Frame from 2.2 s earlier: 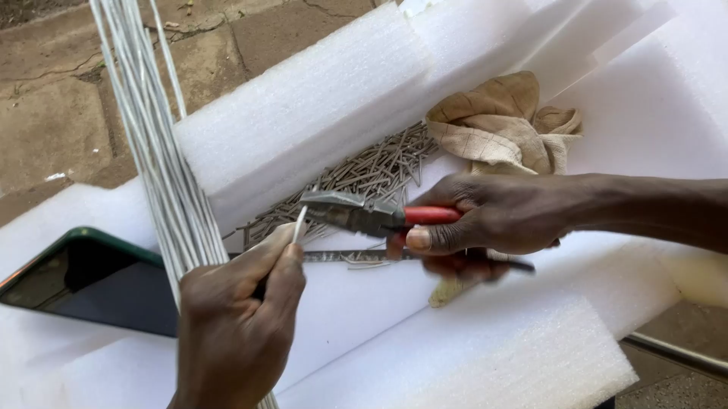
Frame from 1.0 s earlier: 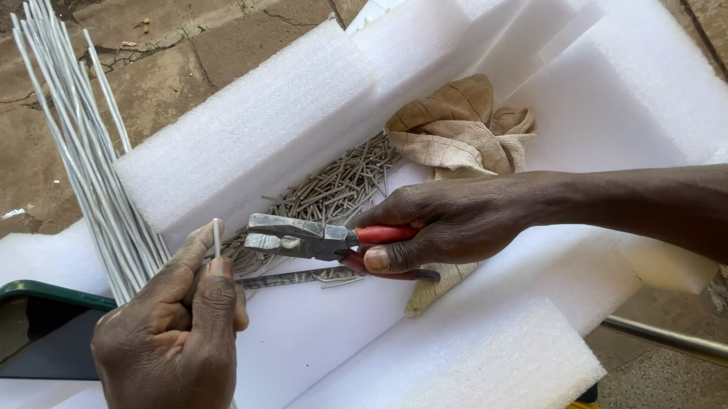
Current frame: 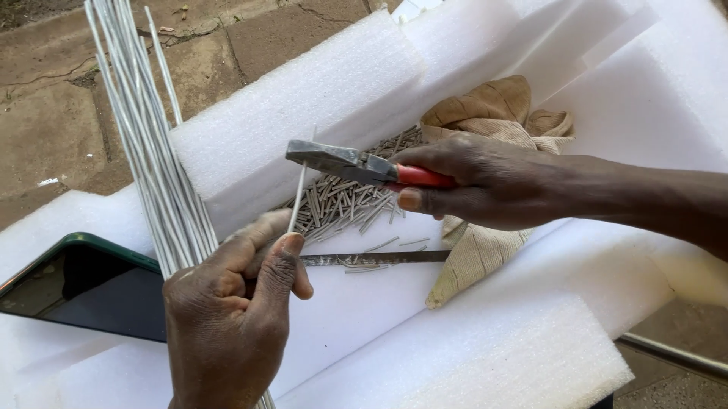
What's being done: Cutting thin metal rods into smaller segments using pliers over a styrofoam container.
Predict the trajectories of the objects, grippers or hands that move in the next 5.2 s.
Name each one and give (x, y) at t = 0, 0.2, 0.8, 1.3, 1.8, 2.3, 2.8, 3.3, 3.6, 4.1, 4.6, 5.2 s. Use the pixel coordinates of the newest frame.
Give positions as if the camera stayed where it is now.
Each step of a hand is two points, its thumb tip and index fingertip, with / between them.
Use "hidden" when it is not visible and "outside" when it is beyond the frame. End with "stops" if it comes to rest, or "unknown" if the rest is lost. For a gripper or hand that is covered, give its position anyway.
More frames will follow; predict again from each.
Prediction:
red-handled pliers: (381, 172) (371, 206) (373, 214) (366, 229) (369, 225) (381, 196) (383, 220) (380, 197) (383, 221) (371, 197) (377, 206) (368, 234)
thin metal rod: (297, 204) (306, 204) (331, 214) (327, 217) (327, 214) (301, 212) (290, 231) (298, 213) (287, 229) (287, 212) (252, 224) (288, 233)
left hand: (291, 239)/(290, 210) (298, 243)/(307, 221) (321, 251)/(322, 285) (326, 247)/(324, 291) (323, 246)/(329, 269) (297, 246)/(300, 214) (285, 254)/(283, 220) (299, 251)/(293, 222) (281, 247)/(279, 214) (285, 247)/(274, 217) (246, 236)/(244, 198) (294, 244)/(284, 198)
right hand: (403, 200)/(416, 210) (396, 232)/(405, 238) (395, 240)/(379, 224) (379, 260)/(399, 254) (393, 250)/(348, 225) (404, 221)/(391, 221) (425, 236)/(387, 275) (422, 218)/(379, 201) (413, 238)/(391, 271) (416, 215)/(366, 188) (395, 231)/(411, 249) (394, 262)/(394, 275)

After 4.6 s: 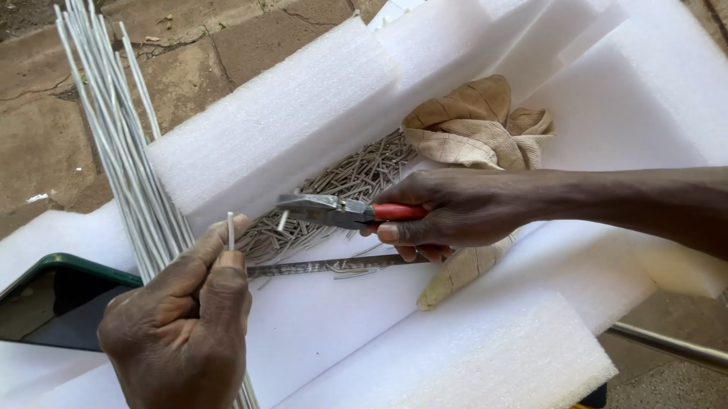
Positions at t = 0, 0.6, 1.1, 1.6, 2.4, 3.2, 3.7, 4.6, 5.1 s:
red-handled pliers: (358, 214) (351, 242) (359, 197) (350, 228) (347, 230) (344, 236) (361, 206) (356, 208) (360, 214)
thin metal rod: (231, 239) (269, 246) (276, 221) (304, 231) (299, 228) (297, 232) (274, 228) (267, 239) (273, 237)
left hand: (226, 251)/(222, 213) (276, 257)/(264, 210) (271, 257)/(285, 238) (299, 266)/(312, 256) (294, 259)/(301, 256) (296, 262)/(299, 302) (271, 261)/(264, 230) (268, 262)/(283, 236) (275, 269)/(271, 238)
right hand: (376, 238)/(394, 255) (377, 269)/(379, 281) (382, 225)/(410, 232) (370, 252)/(341, 237) (362, 273)/(363, 252) (369, 263)/(324, 230) (381, 231)/(399, 229) (398, 215)/(369, 204) (394, 227)/(361, 207)

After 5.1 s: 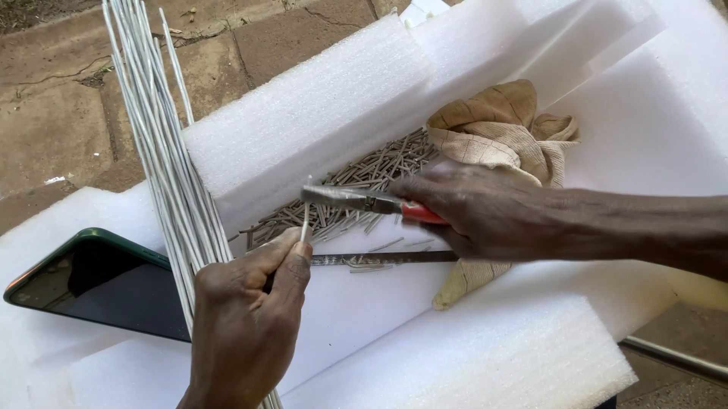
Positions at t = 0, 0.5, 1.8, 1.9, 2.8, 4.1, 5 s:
red-handled pliers: (387, 206) (386, 195) (385, 195) (388, 182) (377, 219) (375, 228) (389, 203)
thin metal rod: (305, 220) (260, 214) (314, 212) (315, 206) (336, 205) (339, 203) (310, 209)
left hand: (306, 250)/(302, 222) (261, 231)/(268, 194) (319, 233)/(290, 186) (315, 233)/(304, 207) (328, 235)/(330, 292) (330, 236)/(330, 288) (307, 230)/(325, 244)
right hand: (420, 220)/(388, 198) (409, 222)/(396, 243) (410, 220)/(437, 227) (413, 211)/(442, 219) (406, 250)/(366, 216) (385, 262)/(400, 255) (412, 228)/(408, 224)

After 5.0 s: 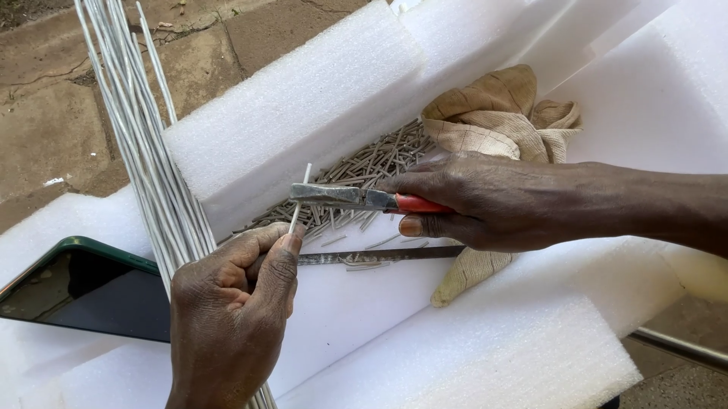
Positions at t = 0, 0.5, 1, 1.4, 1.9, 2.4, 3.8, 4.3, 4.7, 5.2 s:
red-handled pliers: (381, 201) (383, 233) (375, 199) (379, 232) (374, 194) (365, 229) (368, 216) (366, 223) (361, 206) (379, 186)
thin metal rod: (297, 210) (288, 236) (292, 215) (279, 230) (276, 227) (276, 229) (327, 201) (326, 204) (284, 204) (291, 203)
left hand: (294, 233)/(314, 247) (286, 253)/(287, 231) (294, 242)/(286, 213) (279, 241)/(278, 222) (282, 233)/(300, 241) (272, 239)/(273, 197) (316, 245)/(340, 247) (316, 245)/(326, 282) (285, 239)/(284, 203) (283, 244)/(288, 212)
right hand: (405, 227)/(402, 222) (413, 246)/(391, 287) (430, 202)/(390, 190) (414, 255)/(399, 293) (409, 209)/(380, 187) (392, 252)/(381, 253) (392, 244)/(356, 221) (376, 251)/(400, 250) (381, 233)/(399, 241) (398, 214)/(432, 215)

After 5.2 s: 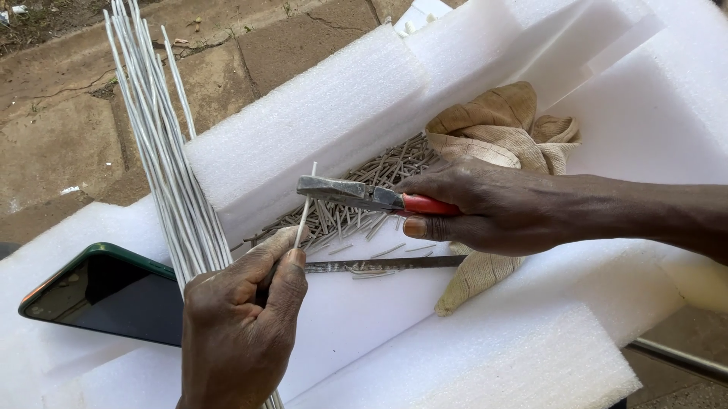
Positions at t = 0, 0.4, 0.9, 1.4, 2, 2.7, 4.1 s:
red-handled pliers: (387, 200) (387, 231) (385, 203) (383, 207) (377, 226) (387, 183) (366, 231)
thin metal rod: (304, 216) (288, 236) (303, 219) (308, 228) (278, 231) (307, 208) (328, 218)
left hand: (296, 254)/(301, 224) (279, 260)/(277, 224) (300, 259)/(296, 228) (308, 263)/(303, 231) (274, 250)/(279, 205) (300, 250)/(302, 215) (325, 251)/(339, 269)
right hand: (405, 227)/(438, 228) (425, 252)/(399, 284) (413, 230)/(417, 227) (430, 218)/(391, 205) (406, 248)/(396, 271) (414, 210)/(424, 223) (377, 253)/(400, 254)

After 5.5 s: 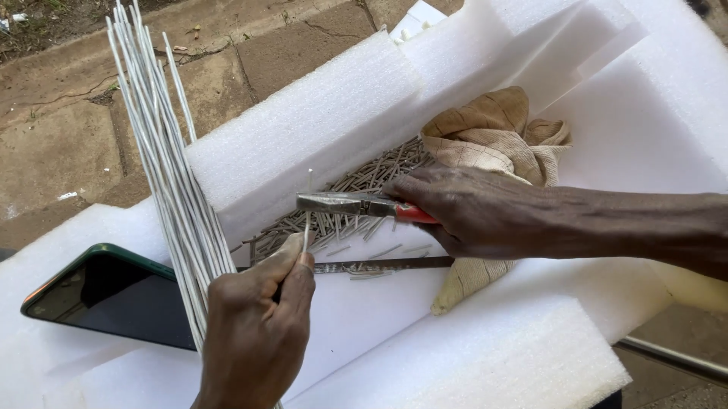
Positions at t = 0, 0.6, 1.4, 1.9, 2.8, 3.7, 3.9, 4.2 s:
red-handled pliers: (381, 208) (383, 224) (376, 223) (372, 236) (375, 221) (369, 235) (368, 239) (356, 233)
thin metal rod: (307, 227) (297, 230) (277, 226) (288, 222) (324, 217) (335, 217) (334, 218) (319, 215)
left hand: (309, 259)/(306, 225) (298, 258)/(290, 222) (273, 245)/(279, 218) (290, 242)/(285, 205) (315, 250)/(330, 238) (329, 248)/(330, 274) (328, 250)/(329, 269) (313, 246)/(316, 274)
right hand: (417, 213)/(384, 202) (411, 249)/(396, 264) (410, 243)/(408, 267) (391, 260)/(404, 275) (397, 242)/(383, 237) (384, 275)/(406, 266) (380, 271)/(406, 268) (369, 255)/(398, 253)

